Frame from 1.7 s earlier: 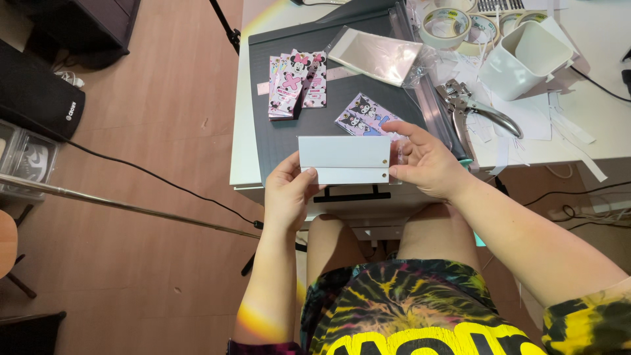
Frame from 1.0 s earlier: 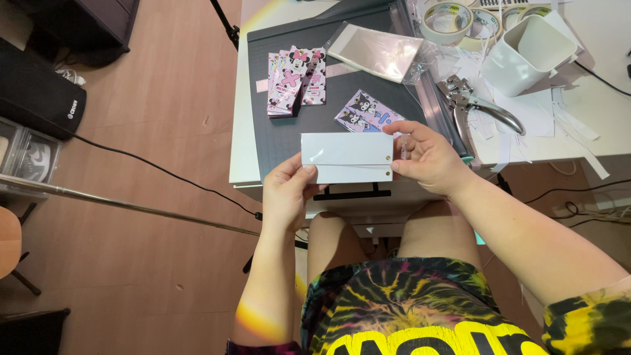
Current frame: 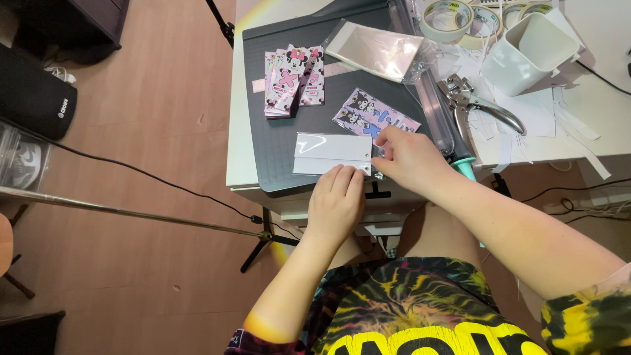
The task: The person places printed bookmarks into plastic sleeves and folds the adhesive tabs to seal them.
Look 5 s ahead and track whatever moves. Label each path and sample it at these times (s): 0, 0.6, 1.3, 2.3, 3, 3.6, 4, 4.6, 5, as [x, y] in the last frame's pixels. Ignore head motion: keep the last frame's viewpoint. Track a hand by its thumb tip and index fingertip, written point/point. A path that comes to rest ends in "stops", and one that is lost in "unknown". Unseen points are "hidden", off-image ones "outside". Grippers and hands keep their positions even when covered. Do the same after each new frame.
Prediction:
left hand: [358, 181]/[362, 170] [359, 176]/[361, 168] [361, 178]/[363, 165] [360, 182]/[353, 175] [342, 186]/[338, 190] [337, 181]/[333, 189] [336, 187]/[329, 191] [336, 188]/[327, 197] [336, 183]/[327, 167]
right hand: [374, 163]/[377, 148] [379, 166]/[373, 151] [377, 169]/[375, 158] [356, 169]/[358, 162] [358, 175]/[358, 170] [354, 169]/[366, 166] [354, 169]/[367, 169] [354, 164]/[368, 162] [355, 166]/[359, 146]

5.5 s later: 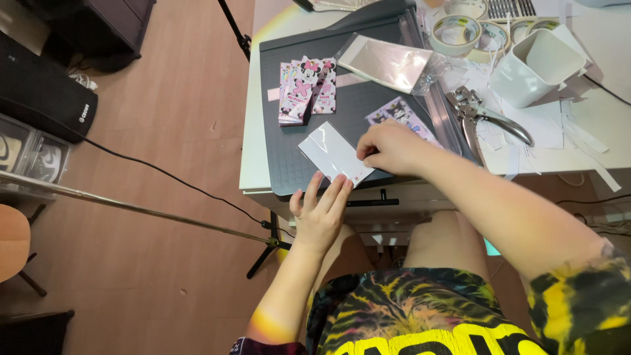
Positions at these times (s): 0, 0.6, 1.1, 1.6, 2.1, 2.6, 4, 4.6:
sleeved Hello Kitty bookmarks with white backs: [335, 157] [334, 155] [334, 156] [336, 162] [407, 175] [352, 154] [359, 101] [348, 37]
sleeved purple Kuromi bookmarks: [403, 124] [403, 124] [403, 124] [403, 124] [403, 124] [414, 130] [373, 122] [376, 53]
pack of clear plastic sleeves: [388, 64] [388, 64] [388, 64] [388, 64] [388, 64] [388, 64] [388, 64] [410, 74]
left hand: [342, 194]/[350, 183] [349, 187]/[349, 186] [345, 188]/[350, 182] [353, 176]/[351, 178] [384, 132]/[382, 141] [324, 125]/[325, 127] [368, 127]/[354, 109] [363, 74]/[349, 63]
right hand: [366, 164]/[363, 158] [364, 180]/[362, 167] [370, 180]/[363, 164] [369, 171]/[367, 166] [412, 117]/[413, 124] [411, 137]/[413, 122] [387, 144]/[386, 128] [406, 100]/[406, 97]

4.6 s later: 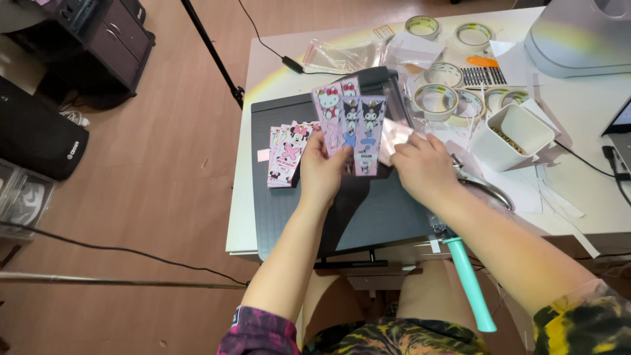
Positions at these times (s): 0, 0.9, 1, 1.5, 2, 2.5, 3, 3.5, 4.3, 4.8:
sleeved Hello Kitty bookmarks with white backs: [336, 113] [342, 98] stops
sleeved purple Kuromi bookmarks: [363, 135] [370, 109] stops
pack of clear plastic sleeves: [396, 140] [380, 180] [384, 184] [369, 172] [377, 176] [383, 174] [390, 163] [410, 129] [399, 136] [399, 136]
single clear plastic sleeve: hidden hidden hidden hidden hidden hidden [525, 142] [570, 122] [389, 191] [333, 218]
left hand: [351, 145]/[338, 133] [358, 115]/[330, 91] [371, 139]/[363, 115] [392, 217]/[384, 181] [397, 209]/[387, 196] [392, 201]/[392, 195] [391, 180]/[395, 174] [427, 142]/[430, 141] [383, 209]/[377, 173] [316, 209]/[302, 194]
right hand: [393, 163]/[393, 159] [404, 198]/[415, 202] [406, 195]/[413, 198] [412, 189]/[410, 197] [408, 200]/[406, 197] [421, 189]/[423, 187] [586, 136]/[594, 134] [614, 150]/[618, 141] [396, 238]/[391, 242] [358, 242]/[356, 230]

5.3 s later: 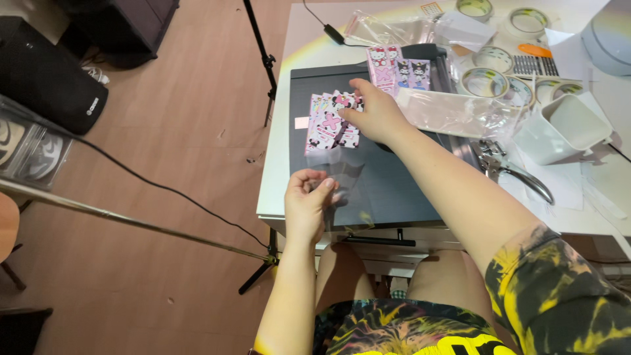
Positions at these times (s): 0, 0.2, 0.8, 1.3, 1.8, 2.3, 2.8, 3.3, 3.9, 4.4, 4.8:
single clear plastic sleeve: [345, 187] [343, 194] [365, 200] [392, 209] [410, 222] [413, 227] [418, 231] [427, 226] [431, 232] [430, 231] [414, 204]
Minnie Mouse multiplication bookmark: [332, 122] [331, 123] [395, 118] [428, 168] [416, 212] [401, 232] [405, 234] [415, 227] [418, 233] [414, 232] [404, 197]
left hand: [331, 178]/[316, 174] [333, 181]/[318, 174] [360, 187]/[344, 175] [391, 195]/[383, 185] [403, 206]/[397, 197] [406, 208]/[405, 201] [414, 219]/[408, 198] [413, 234]/[417, 232] [420, 246]/[419, 239] [416, 248]/[414, 242] [380, 200]/[371, 174]
right hand: [342, 116]/[351, 86] [331, 128]/[344, 88] [423, 106]/[426, 82] [458, 139]/[456, 120] [434, 175]/[430, 162] [421, 183]/[416, 186] [434, 204]/[423, 197] [434, 188]/[435, 192] [441, 205]/[442, 203] [437, 218]/[424, 202] [434, 194]/[434, 174]

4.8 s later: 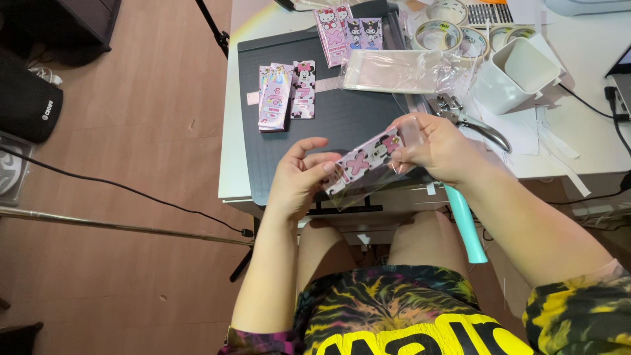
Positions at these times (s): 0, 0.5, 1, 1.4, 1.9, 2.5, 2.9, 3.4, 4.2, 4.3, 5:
single clear plastic sleeve: [373, 168] [366, 161] [367, 158] [358, 162] [356, 167] [354, 165] [347, 160] stops
Minnie Mouse multiplication bookmark: [362, 162] [357, 153] [358, 150] [348, 153] [350, 157] [347, 156] [339, 151] stops
Minnie Mouse division bookmark: [303, 89] [303, 89] [303, 89] [303, 89] [303, 89] [303, 89] [303, 89] [303, 89] [310, 118] [311, 116] [414, 99]
left hand: [336, 167]/[327, 142] [343, 168]/[321, 130] [339, 165]/[314, 135] [330, 171]/[320, 149] [333, 167]/[334, 165] [354, 185]/[349, 165] [352, 182]/[340, 163] [357, 186]/[341, 163] [353, 190]/[342, 166] stops
right hand: [392, 155]/[391, 135] [379, 156]/[381, 126] [381, 149]/[384, 126] [375, 159]/[382, 128] [380, 168]/[378, 147] [376, 163]/[379, 147] [382, 155]/[389, 153] [392, 153]/[379, 145] [314, 125]/[311, 100] [312, 128]/[314, 88] [435, 88]/[431, 56]

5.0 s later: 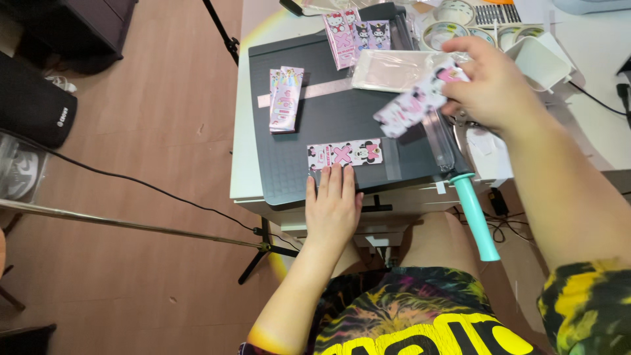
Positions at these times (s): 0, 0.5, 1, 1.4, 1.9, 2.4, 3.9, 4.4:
Minnie Mouse division bookmark: [421, 100] [430, 140] [415, 140] [384, 165] [368, 174] [357, 172] [363, 169] [354, 175]
left hand: [358, 192]/[348, 168] [372, 178]/[351, 159] [369, 181]/[352, 161] [370, 182]/[352, 164] [374, 188]/[351, 167] [365, 189]/[346, 164] [361, 186]/[352, 165] [341, 200]/[331, 160]
right hand: [442, 89]/[438, 57] [455, 126]/[443, 101] [439, 132]/[439, 107] [417, 165]/[420, 143] [407, 165]/[402, 153] [396, 169]/[391, 145] [381, 167]/[381, 151] [382, 169]/[379, 151]

